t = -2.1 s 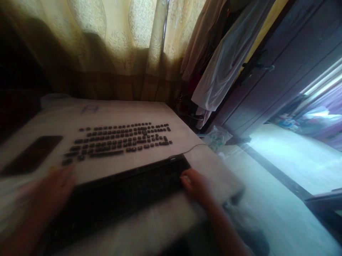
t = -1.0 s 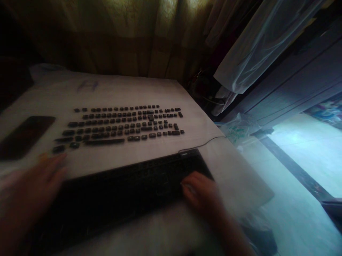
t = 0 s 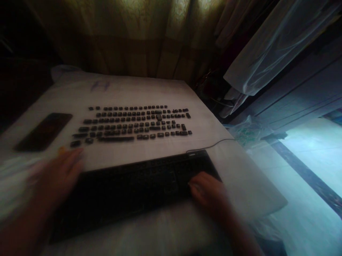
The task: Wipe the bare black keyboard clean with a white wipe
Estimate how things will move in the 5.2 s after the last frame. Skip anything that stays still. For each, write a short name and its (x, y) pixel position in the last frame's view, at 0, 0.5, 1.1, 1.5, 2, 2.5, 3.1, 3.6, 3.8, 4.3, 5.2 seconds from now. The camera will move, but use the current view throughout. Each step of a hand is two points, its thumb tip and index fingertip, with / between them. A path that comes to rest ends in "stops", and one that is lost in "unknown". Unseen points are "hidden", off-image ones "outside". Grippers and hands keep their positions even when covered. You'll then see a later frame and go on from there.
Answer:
small white wipe: (192, 185) (192, 184) (182, 186) (174, 189) (174, 189) (174, 189) (174, 189) (174, 189) (174, 189) (164, 192) (161, 192)
right hand: (195, 184)/(190, 187) (194, 183)/(190, 186) (185, 185)/(181, 189) (177, 188)/(172, 192) (178, 188)/(173, 192) (177, 188)/(172, 191) (178, 187)/(173, 192) (178, 187)/(172, 191) (178, 188)/(173, 193) (167, 190)/(162, 196) (165, 191)/(160, 195)

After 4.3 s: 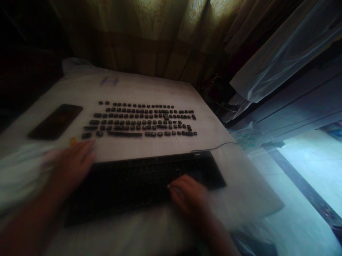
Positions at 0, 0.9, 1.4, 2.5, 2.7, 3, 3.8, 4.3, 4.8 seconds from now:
left hand: (90, 152)/(92, 142) (91, 152)/(90, 143) (91, 152)/(91, 143) (91, 152)/(94, 142) (93, 153)/(97, 143) stops

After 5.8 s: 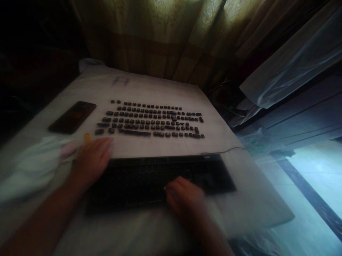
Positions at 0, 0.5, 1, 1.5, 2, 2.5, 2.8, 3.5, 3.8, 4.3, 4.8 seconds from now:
small white wipe: (167, 188) (167, 189) (167, 188) (167, 188) (161, 190) (160, 190) (161, 190) (160, 190) (160, 189) (157, 191) (154, 190)
right hand: (173, 188)/(167, 193) (172, 187)/(166, 192) (172, 187)/(166, 192) (171, 187)/(166, 191) (165, 188)/(161, 194) (166, 188)/(161, 194) (165, 188)/(160, 193) (166, 189)/(161, 195) (165, 188)/(160, 193) (162, 189)/(157, 195) (159, 190)/(154, 194)

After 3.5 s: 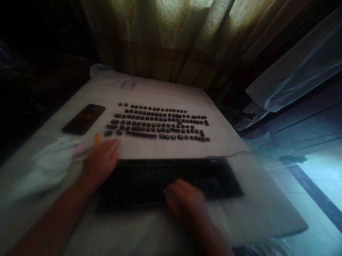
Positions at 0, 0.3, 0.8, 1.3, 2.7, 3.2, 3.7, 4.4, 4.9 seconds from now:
small white wipe: (167, 191) (167, 191) (164, 193) (160, 191) (161, 192) (156, 193) stops
right hand: (172, 191)/(167, 197) (172, 190)/(166, 194) (168, 191)/(164, 196) (165, 191)/(160, 196) (165, 191)/(160, 196) (160, 191)/(155, 196) stops

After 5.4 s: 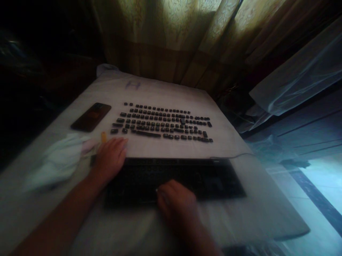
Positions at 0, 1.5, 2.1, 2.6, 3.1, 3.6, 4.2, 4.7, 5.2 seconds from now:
small white wipe: (159, 191) (152, 192) (152, 191) (153, 192) (146, 192) (145, 192) (145, 192) (145, 191) (140, 192)
right hand: (164, 191)/(159, 197) (157, 192)/(154, 198) (157, 191)/(153, 197) (158, 191)/(153, 196) (151, 191)/(148, 199) (150, 192)/(147, 198) (151, 191)/(148, 198) (151, 191)/(147, 197) (145, 191)/(141, 197)

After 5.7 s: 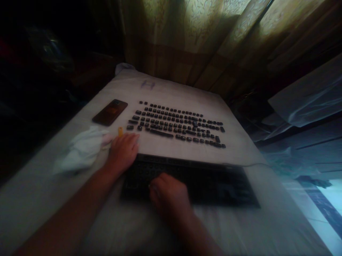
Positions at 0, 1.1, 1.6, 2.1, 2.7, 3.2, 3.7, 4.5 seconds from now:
small white wipe: (151, 187) (157, 188) (148, 188) (148, 189) (148, 189) (140, 190) (137, 188) hidden
right hand: (157, 186)/(153, 191) (162, 188)/(157, 192) (154, 189)/(150, 193) (154, 188)/(150, 193) (153, 189)/(150, 194) (144, 190)/(141, 195) (143, 187)/(140, 192) (144, 187)/(139, 193)

